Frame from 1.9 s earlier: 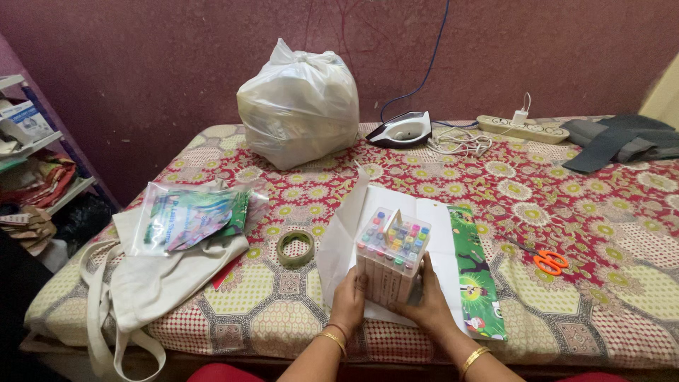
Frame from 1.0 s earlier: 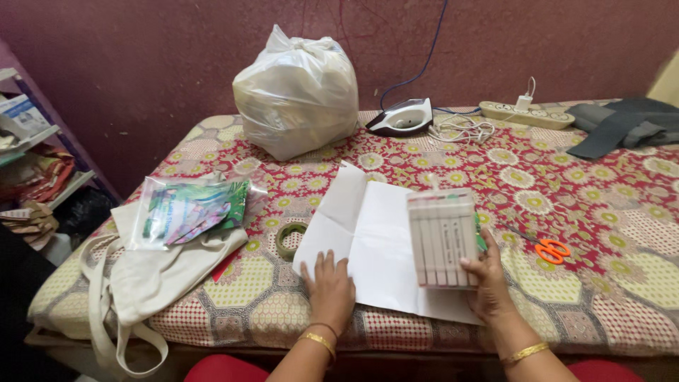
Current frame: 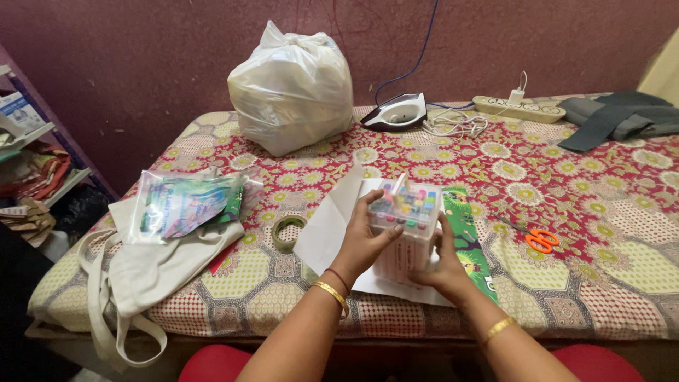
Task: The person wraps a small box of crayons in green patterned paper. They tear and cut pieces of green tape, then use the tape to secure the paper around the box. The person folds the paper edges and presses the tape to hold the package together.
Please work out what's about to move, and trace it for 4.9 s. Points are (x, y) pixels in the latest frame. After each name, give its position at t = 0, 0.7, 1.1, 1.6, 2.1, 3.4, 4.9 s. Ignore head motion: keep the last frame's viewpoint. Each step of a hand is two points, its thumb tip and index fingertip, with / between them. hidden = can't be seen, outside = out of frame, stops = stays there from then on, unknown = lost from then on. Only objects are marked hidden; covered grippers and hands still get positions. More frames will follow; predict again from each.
clear plastic box of colored markers: (404, 229) (401, 238) (398, 240) (398, 239) (394, 234) (398, 255) (398, 255)
green tape roll: (289, 233) (289, 233) (289, 233) (289, 233) (289, 233) (387, 177) (392, 181)
left hand: (402, 229)/(381, 192) (401, 244)/(379, 206) (402, 245)/(382, 207) (401, 246)/(382, 207) (400, 243)/(380, 204) (378, 194)/(383, 176) (415, 207)/(408, 185)
right hand: (409, 277)/(440, 213) (415, 215)/(410, 193) (416, 215)/(410, 206) (431, 226)/(424, 221) (417, 225)/(405, 203) (414, 197)/(426, 153) (416, 185)/(431, 186)

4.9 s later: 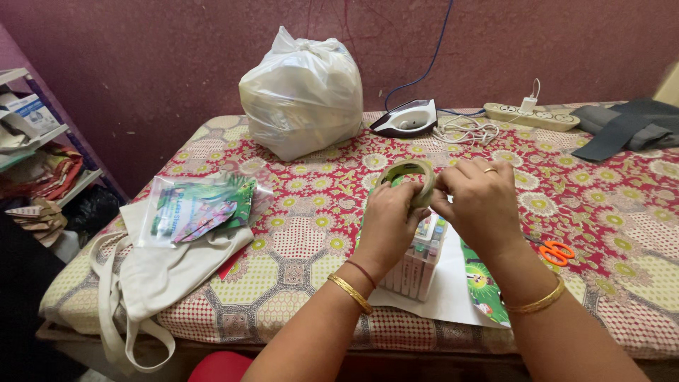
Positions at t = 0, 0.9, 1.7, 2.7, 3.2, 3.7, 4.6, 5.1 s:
green tape roll: (406, 185) (430, 187) (445, 202) (446, 202) (445, 203) (445, 205) (454, 208) (458, 216)
left hand: (428, 212)/(421, 190) (420, 209)/(426, 192) (428, 199)/(437, 204) (427, 204)/(439, 203) (425, 206)/(437, 205) (425, 207)/(435, 206) (421, 200)/(423, 192) (432, 206)/(428, 202)
right hand: (429, 190)/(444, 190) (451, 195)/(443, 160) (448, 203)/(443, 182) (445, 201)/(441, 181) (444, 204)/(438, 183) (445, 203)/(439, 183) (468, 196)/(457, 183) (460, 195)/(452, 184)

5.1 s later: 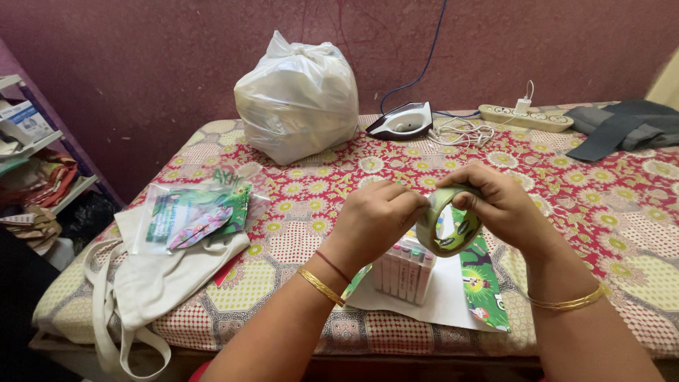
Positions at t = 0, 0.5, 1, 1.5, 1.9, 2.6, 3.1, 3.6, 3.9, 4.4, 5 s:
green tape roll: (448, 221) (448, 223) (449, 223) (450, 226) (450, 224) (449, 210) (445, 206) (439, 205) (437, 206) (443, 207) (445, 209)
left hand: (423, 211)/(419, 206) (422, 209)/(419, 208) (419, 211)/(418, 204) (427, 220)/(429, 203) (430, 222)/(428, 212) (422, 215)/(412, 201) (412, 207)/(410, 204) (411, 202)/(401, 203) (411, 205)/(400, 205) (412, 199)/(410, 205) (417, 201)/(411, 203)
right hand: (451, 199)/(444, 188) (444, 199)/(435, 188) (449, 197)/(440, 190) (454, 199)/(444, 191) (454, 198)/(444, 190) (460, 200)/(458, 182) (435, 222)/(450, 197) (430, 223)/(438, 197) (428, 225)/(436, 200) (438, 220)/(453, 197) (438, 221)/(453, 198)

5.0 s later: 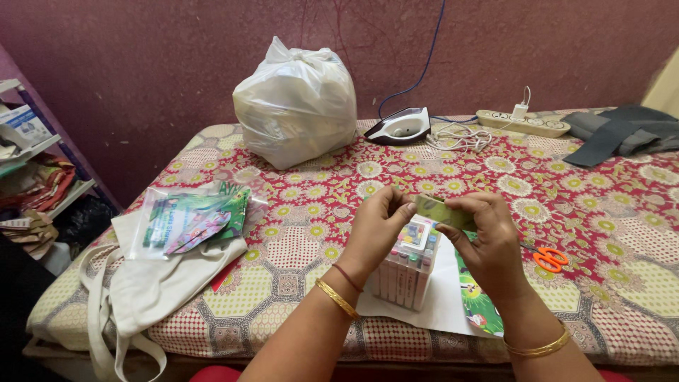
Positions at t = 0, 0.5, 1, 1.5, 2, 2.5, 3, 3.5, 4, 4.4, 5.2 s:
green tape roll: (445, 213) (443, 213) (442, 213) (448, 214) (443, 213) (442, 222) (440, 228) (455, 237) (463, 243) (478, 248) (470, 237)
left hand: (416, 205)/(410, 208) (420, 199)/(413, 203) (419, 199)/(409, 201) (418, 198)/(409, 204) (408, 192)/(408, 200) (413, 192)/(414, 197) (442, 189)/(442, 195) (455, 219)/(444, 198) (462, 224)/(475, 205) (477, 237)/(489, 211) (471, 229)/(479, 197)
right hand: (437, 225)/(452, 202) (434, 226)/(446, 203) (433, 225)/(445, 202) (446, 223)/(457, 204) (472, 218)/(473, 199) (469, 219)/(470, 199) (445, 210)/(448, 198) (467, 194)/(456, 195) (525, 190)/(520, 180) (535, 262)/(544, 241) (521, 216)/(519, 202)

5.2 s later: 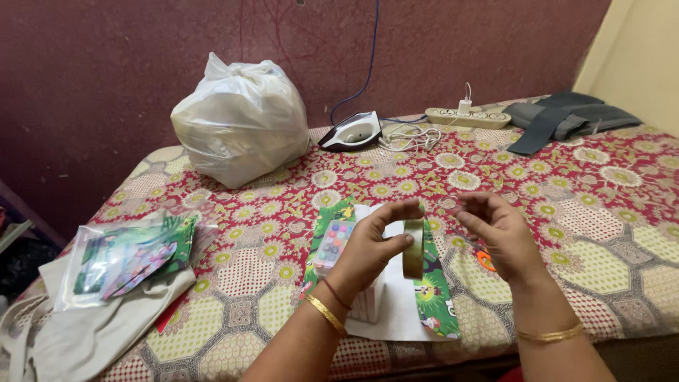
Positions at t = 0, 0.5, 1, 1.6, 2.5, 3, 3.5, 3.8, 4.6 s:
green tape roll: (413, 247) (412, 253) (412, 264) (400, 265) (392, 284) (386, 293) (262, 212) (297, 227) (315, 226)
left hand: (412, 239)/(418, 204) (411, 243)/(417, 211) (423, 249)/(428, 230) (404, 227)/(411, 225) (381, 229)/(384, 229) (370, 227)/(382, 232) (331, 200)/(309, 185) (357, 235)/(330, 205) (374, 239)/(348, 208)
right hand: (465, 216)/(463, 202) (490, 254)/(491, 241) (469, 251)/(462, 225) (431, 253)/(404, 208) (393, 238)/(390, 230) (380, 239)/(384, 229) (385, 236)/(388, 240) (378, 228)/(382, 235) (386, 237)/(398, 241)

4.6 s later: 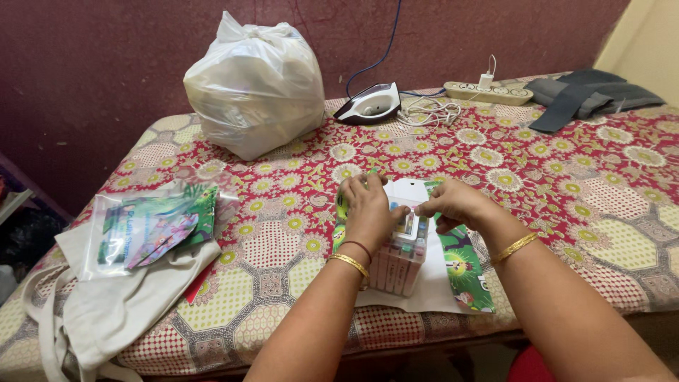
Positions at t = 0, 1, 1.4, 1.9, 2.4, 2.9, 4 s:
green tape roll: (346, 197) (339, 179) (379, 190) (424, 215) (424, 215) (427, 223) (442, 235)
orange-handled scissors: (519, 237) (519, 237) (509, 234) (500, 231) (494, 217) (497, 218) (503, 189)
left hand: (407, 212)/(381, 180) (356, 174)/(333, 157) (371, 179)/(347, 134) (426, 212)/(416, 161) (425, 215)/(423, 165) (428, 224)/(431, 172) (438, 225)/(418, 170)
right hand: (416, 210)/(428, 215) (437, 208)/(434, 211) (478, 171)/(474, 171) (511, 235)/(515, 232) (499, 224)/(491, 217) (498, 236)/(504, 228) (504, 202)/(508, 211)

